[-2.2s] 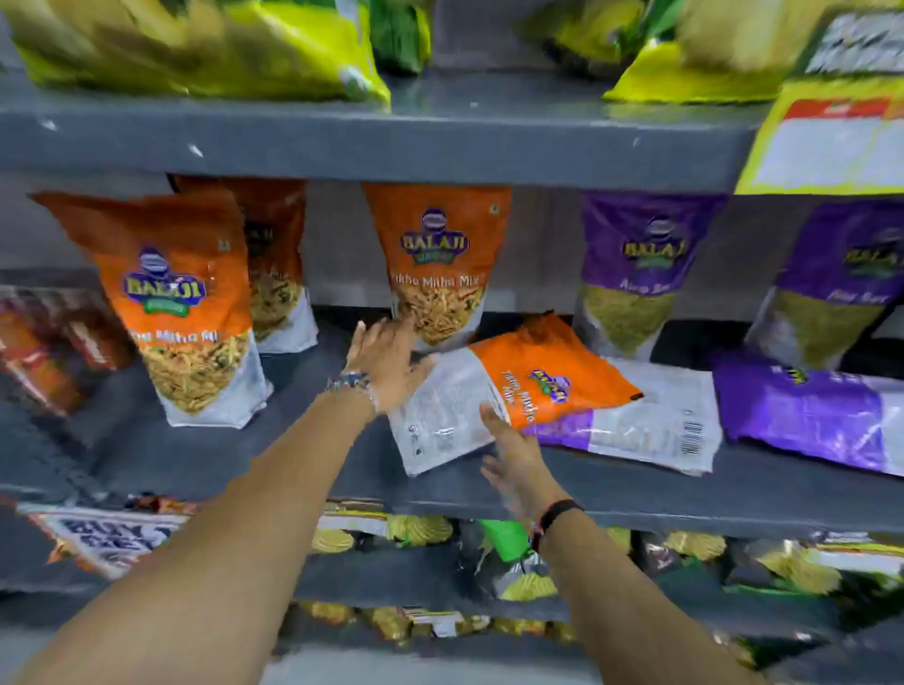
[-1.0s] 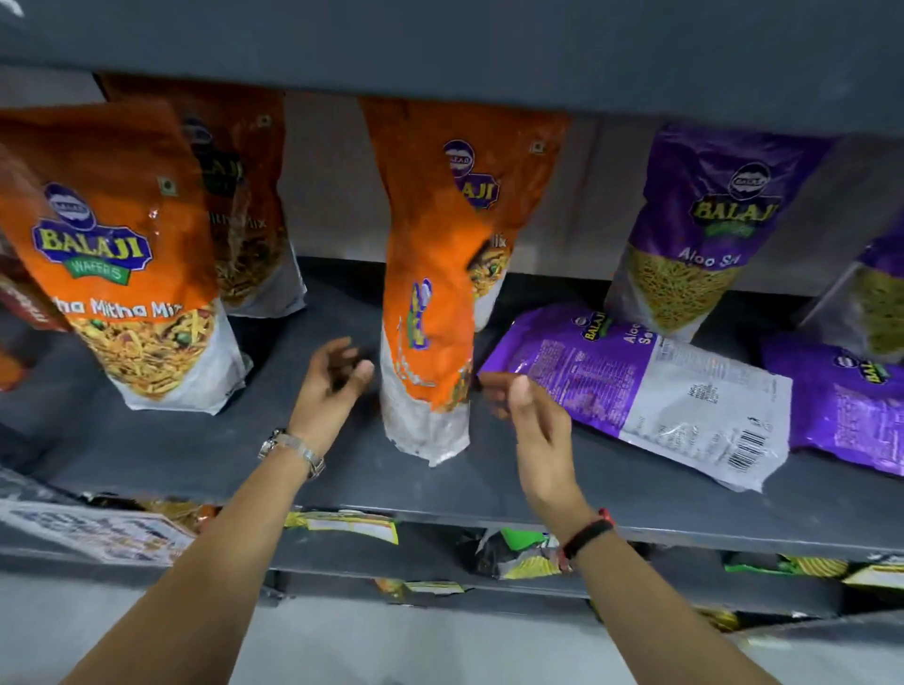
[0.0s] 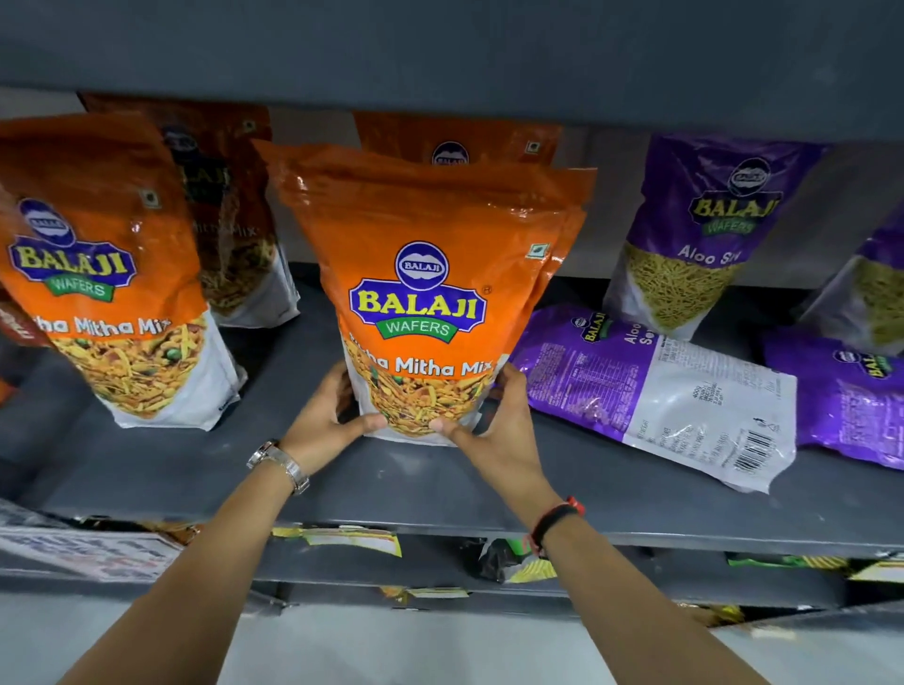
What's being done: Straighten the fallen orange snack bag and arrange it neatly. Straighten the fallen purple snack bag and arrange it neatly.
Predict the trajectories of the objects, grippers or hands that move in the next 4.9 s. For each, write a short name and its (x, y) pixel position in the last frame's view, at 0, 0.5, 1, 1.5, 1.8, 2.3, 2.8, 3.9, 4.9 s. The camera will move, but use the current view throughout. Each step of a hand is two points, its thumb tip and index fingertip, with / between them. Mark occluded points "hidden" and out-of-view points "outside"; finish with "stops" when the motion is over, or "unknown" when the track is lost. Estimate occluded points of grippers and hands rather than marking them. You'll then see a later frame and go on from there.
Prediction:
purple Balaji Aloo Sev snack bag: (653, 393) (653, 393) (640, 392) (726, 327) (744, 320) (776, 327) (730, 318) (742, 319) (742, 319)
purple Balaji Aloo Sev snack bag: (847, 398) (847, 398) (847, 398) (847, 398) (847, 398) (847, 398) (847, 398) (795, 407) (827, 323)
left hand: (388, 418)/(375, 359) (588, 477)/(556, 459) (657, 432)/(645, 426) (704, 400)/(718, 370) (726, 427)/(691, 365) (791, 464)/(656, 380) (724, 444)/(653, 370) outside/(895, 479) outside
right hand: (427, 420)/(480, 363) (705, 341)/(699, 331) (721, 370)/(703, 366) (772, 425)/(760, 363) (744, 437)/(760, 383) (826, 365)/(751, 362) (738, 407)/(760, 338) outside outside

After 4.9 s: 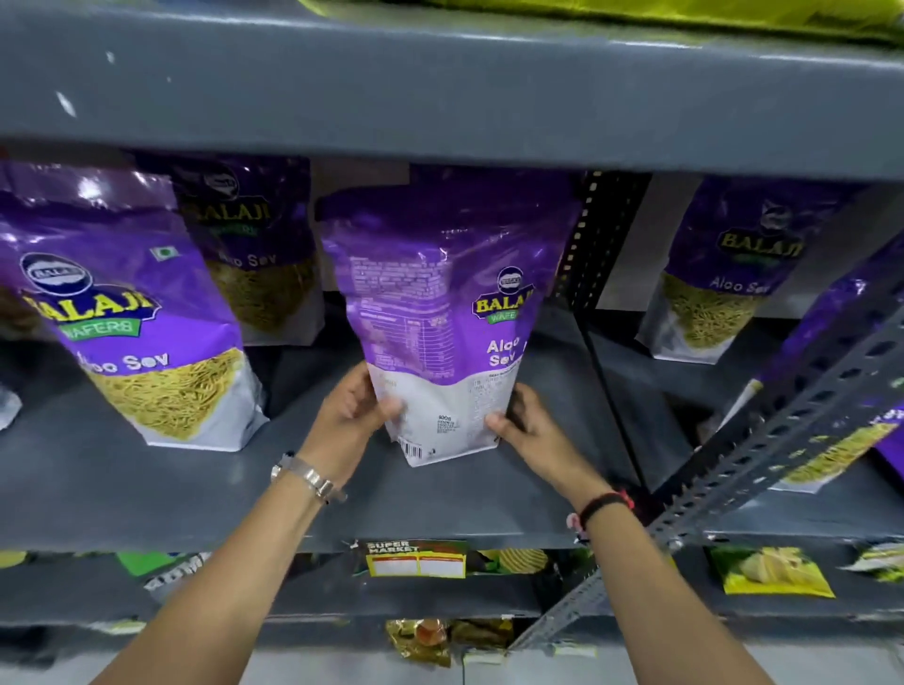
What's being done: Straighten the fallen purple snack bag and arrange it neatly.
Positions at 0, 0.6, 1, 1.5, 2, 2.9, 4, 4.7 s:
purple Balaji Aloo Sev snack bag: (127, 311) (127, 311) (127, 311) (127, 311) (127, 311) (127, 311) (198, 326) (169, 333)
purple Balaji Aloo Sev snack bag: (445, 322) (471, 336) (450, 338) (461, 319) (492, 337) (538, 345) stops
left hand: (414, 407)/(405, 364) (459, 474)/(407, 397) (432, 441)/(386, 381) (437, 456)/(411, 388) (445, 465)/(421, 421) (154, 442)/(121, 424) (183, 459)/(170, 418) outside
right hand: (479, 422)/(488, 389) (521, 375)/(487, 372) (550, 374)/(527, 359) (467, 452)/(499, 387) (500, 472)/(522, 418) (276, 463)/(307, 412) (240, 470)/(274, 418) (66, 465)/(80, 451)

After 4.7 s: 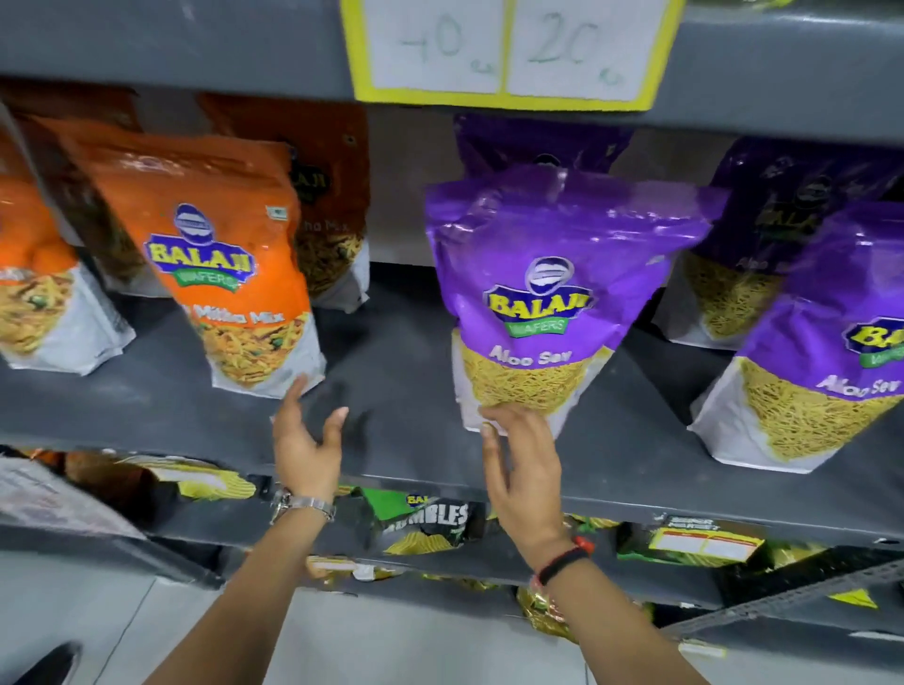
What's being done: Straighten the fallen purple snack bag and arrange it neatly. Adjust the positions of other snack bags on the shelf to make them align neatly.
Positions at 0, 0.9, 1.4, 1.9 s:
orange Balaji Mitha Mix snack bag: (215, 266) (241, 276) (210, 274) (210, 274)
left hand: (342, 406)/(305, 377) (242, 402)/(223, 363) (223, 402)/(195, 350) (26, 373)/outside
right hand: (487, 417)/(476, 407) (285, 412)/(321, 375) (270, 407)/(338, 351) (91, 368)/(124, 319)

